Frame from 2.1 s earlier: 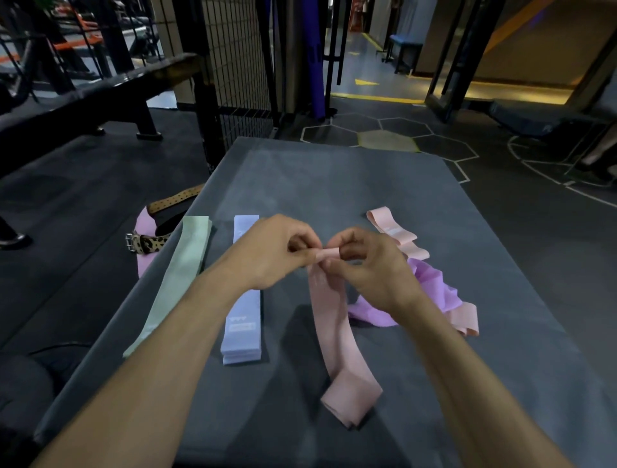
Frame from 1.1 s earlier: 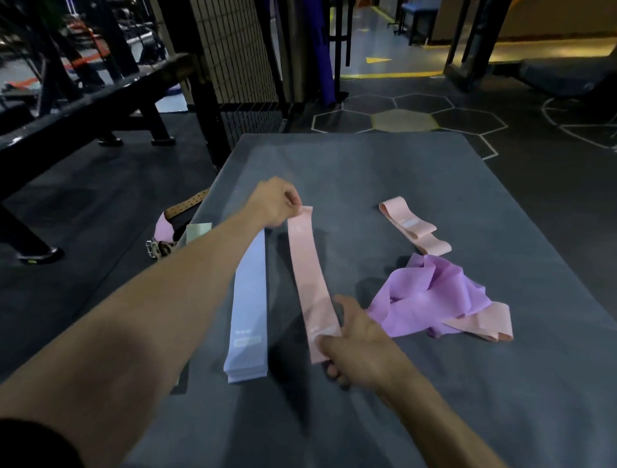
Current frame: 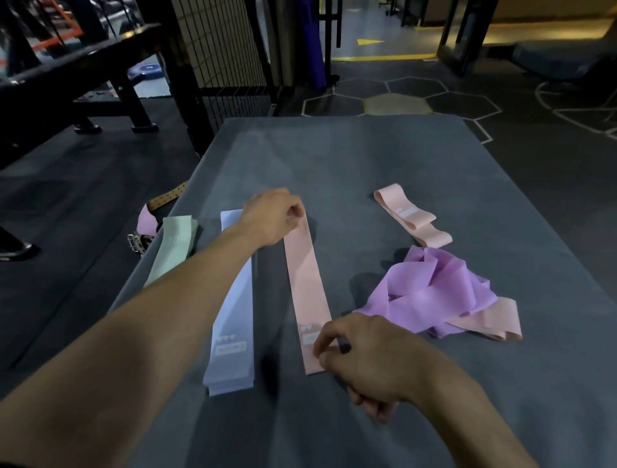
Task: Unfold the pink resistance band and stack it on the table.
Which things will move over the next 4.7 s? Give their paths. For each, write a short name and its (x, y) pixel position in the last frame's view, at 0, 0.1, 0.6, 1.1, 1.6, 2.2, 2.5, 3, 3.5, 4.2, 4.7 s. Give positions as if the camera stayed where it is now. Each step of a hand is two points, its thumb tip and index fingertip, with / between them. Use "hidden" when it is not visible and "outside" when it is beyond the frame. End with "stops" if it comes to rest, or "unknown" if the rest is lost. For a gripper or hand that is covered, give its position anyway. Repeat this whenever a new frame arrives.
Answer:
pink resistance band: (307, 288) (306, 287) (307, 287) (307, 288) (306, 285) (313, 306) stops
pink resistance band: (412, 215) (412, 215) (412, 215) (412, 215) (412, 215) (412, 215) (412, 215) (425, 226) (424, 202) (431, 301) (374, 294)
purple resistance band: (430, 288) (430, 288) (430, 288) (430, 288) (430, 288) (423, 284) (435, 278) (438, 269) (444, 270) (442, 277) (440, 281)
left hand: (295, 220)/(299, 217) (296, 220)/(299, 215) (292, 213)/(300, 202) (292, 216)/(300, 213) (284, 203)/(292, 204) (399, 282)/(395, 269) (405, 264)/(409, 259) (420, 212)/(426, 209) (414, 177)/(413, 178) (406, 283)/(406, 293) (319, 211)/(327, 205)
right hand: (330, 348)/(314, 353) (329, 349)/(313, 353) (325, 349)/(316, 353) (328, 349)/(319, 355) (323, 347)/(317, 350) (401, 280)/(404, 267) (437, 289)/(440, 272) (443, 277)/(439, 253) (456, 252)/(443, 234) (409, 243)/(387, 231) (367, 314)/(347, 287)

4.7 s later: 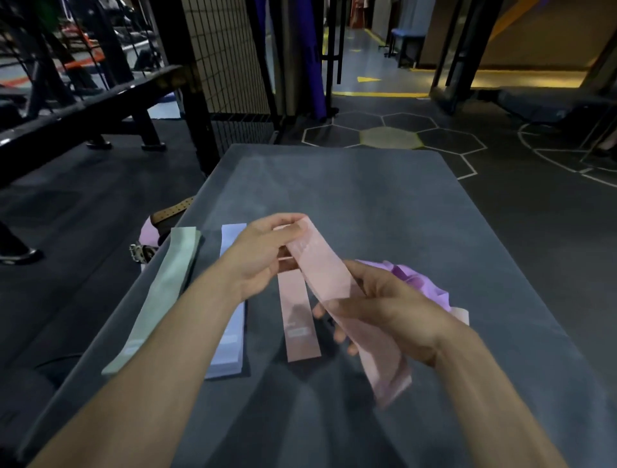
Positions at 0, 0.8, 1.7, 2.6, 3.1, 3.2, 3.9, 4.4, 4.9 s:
pink resistance band: (342, 294) (314, 293) (292, 287) (290, 289) (290, 290) (290, 290) (286, 284) stops
purple resistance band: (413, 280) (413, 280) (413, 280) (413, 280) (413, 280) (413, 280) (413, 280) (413, 280) (384, 291)
left hand: (303, 227)/(309, 223) (266, 212)/(265, 213) (282, 223)/(280, 221) (278, 224)/(282, 225) (276, 225)/(279, 225) (277, 225)/(279, 229) (298, 342)/(286, 332) (290, 355)/(298, 342) (330, 338)/(317, 330)
right hand: (333, 307)/(319, 286) (324, 327)/(320, 331) (305, 330)/(311, 326) (305, 337)/(310, 334) (303, 339)/(311, 333) (305, 340)/(311, 333) (331, 340)/(338, 361) (340, 348)/(324, 354) (392, 293)/(403, 281)

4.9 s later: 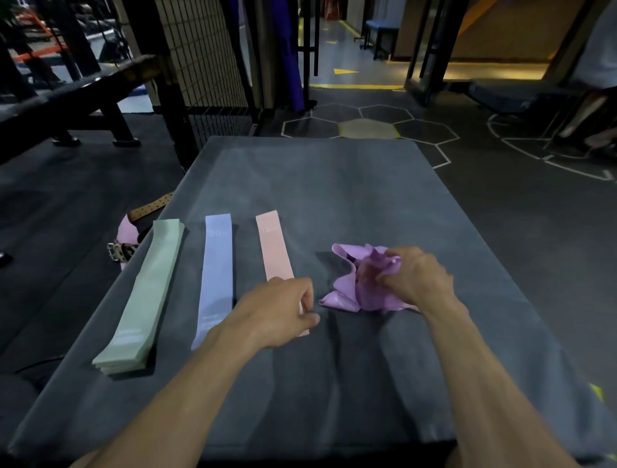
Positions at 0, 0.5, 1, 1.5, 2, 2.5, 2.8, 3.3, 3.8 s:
pink resistance band: (417, 292) (417, 292) (380, 288) (401, 283) (339, 277) (322, 256) (299, 238) (273, 230) (274, 259)
purple resistance band: (368, 268) (395, 214) (372, 230) stops
left hand: (320, 315)/(306, 308) (323, 307)/(315, 305) (328, 309)/(318, 306) (325, 297)/(318, 298) (345, 261)/(335, 233) (316, 225)/(321, 225) (265, 192)/(271, 191) (232, 156)/(239, 154) (261, 199)/(264, 199)
right hand: (375, 271)/(385, 260) (419, 216)/(410, 218) (364, 278)/(369, 286) (427, 222)/(430, 235) (330, 236)/(334, 240) (339, 241)/(334, 227) (324, 255)/(330, 264) (298, 291)/(299, 295) (301, 304)/(300, 291)

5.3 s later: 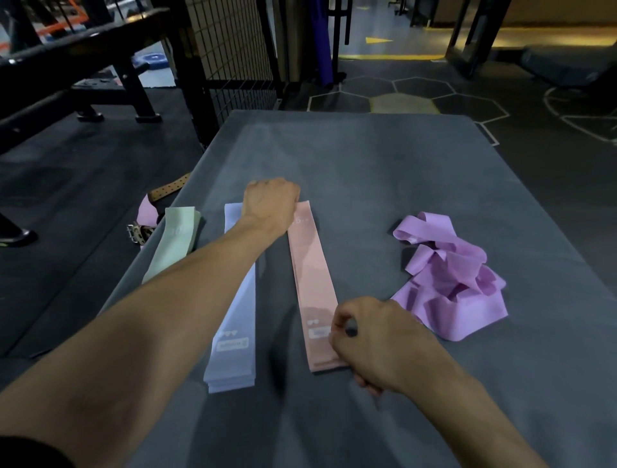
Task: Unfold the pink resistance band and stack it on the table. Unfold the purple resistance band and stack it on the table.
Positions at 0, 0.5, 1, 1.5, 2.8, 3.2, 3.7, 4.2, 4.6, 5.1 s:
pink resistance band: (314, 283) (320, 284) (309, 267) stops
purple resistance band: (419, 294) (419, 294) (419, 294) (421, 323) outside (580, 427) (387, 289) (443, 267) (434, 256) (386, 269)
purple resistance band: (426, 230) (426, 230) (426, 230) (426, 230) (575, 345) (569, 340) (561, 333) (553, 327) stops
purple resistance band: (465, 292) (465, 292) (465, 292) (440, 294) (566, 427) (544, 418) stops
left hand: (278, 204)/(287, 204) (296, 199)/(291, 190) (331, 220)/(316, 219) (419, 309)/(406, 299) (430, 305)/(451, 276) (450, 237)/(477, 223) (259, 192)/(265, 186) (311, 287)/(328, 291) (388, 344)/(378, 346) (419, 363)/(407, 362)
right hand: (338, 331)/(337, 335) (336, 323)/(334, 318) (343, 317)/(343, 315) (435, 306)/(444, 266) (590, 405)/(586, 356) (480, 356)/(451, 326) (470, 336)/(475, 341) (537, 217)/(539, 226) (458, 168)/(462, 168) (365, 202)/(365, 200)

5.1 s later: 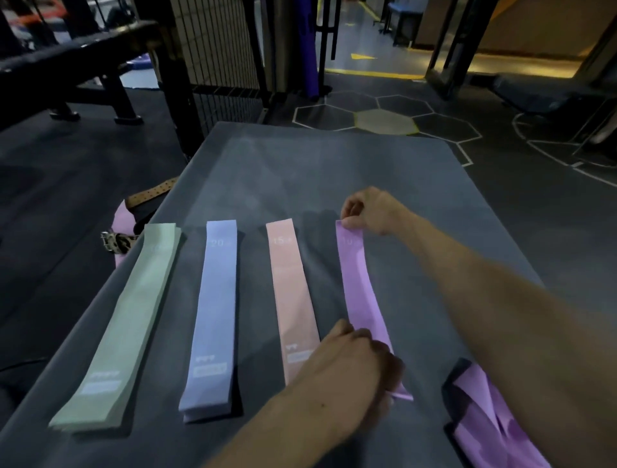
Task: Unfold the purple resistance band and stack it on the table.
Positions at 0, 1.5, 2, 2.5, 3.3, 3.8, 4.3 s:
purple resistance band: (362, 299) (373, 314) stops
purple resistance band: (474, 384) (524, 360) (519, 366) outside hidden hidden hidden
left hand: (392, 388)/(381, 387) (384, 370)/(382, 368) (413, 405)/(407, 405) (425, 374)/(430, 374) (398, 292)/(400, 294) (432, 350)/(461, 320) (456, 265)/(452, 246)
right hand: (345, 224)/(346, 223) (504, 322)/(503, 324) (483, 326)/(493, 326) (584, 279)/(591, 279) (575, 176)/(566, 192) (545, 183)/(533, 200) (489, 242)/(506, 253)

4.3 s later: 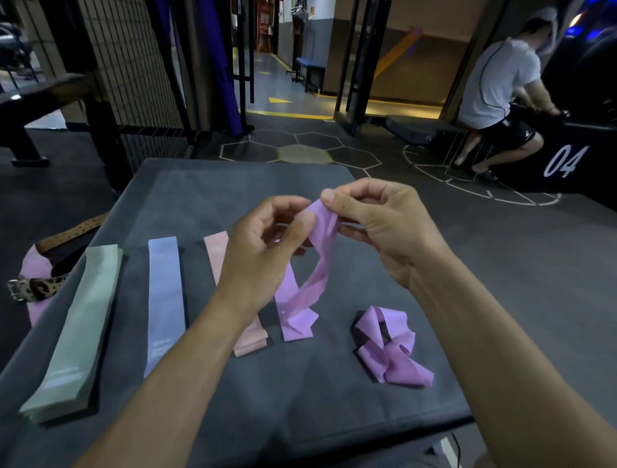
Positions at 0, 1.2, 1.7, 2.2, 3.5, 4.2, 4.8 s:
purple resistance band: (319, 259) (345, 232) (331, 345) (320, 326) (345, 262) (305, 257) (285, 285)
left hand: (310, 213)/(310, 206) (316, 300)/(305, 303) (286, 273)/(314, 263) (293, 279)/(332, 261) (320, 343)/(304, 351) (283, 305)/(282, 302) (287, 328)/(288, 322)
right hand: (323, 200)/(332, 204) (380, 160)/(375, 158) (388, 316)/(365, 309) (344, 234)/(331, 257) (380, 170)/(375, 153) (315, 195)/(314, 189) (274, 231)/(271, 230)

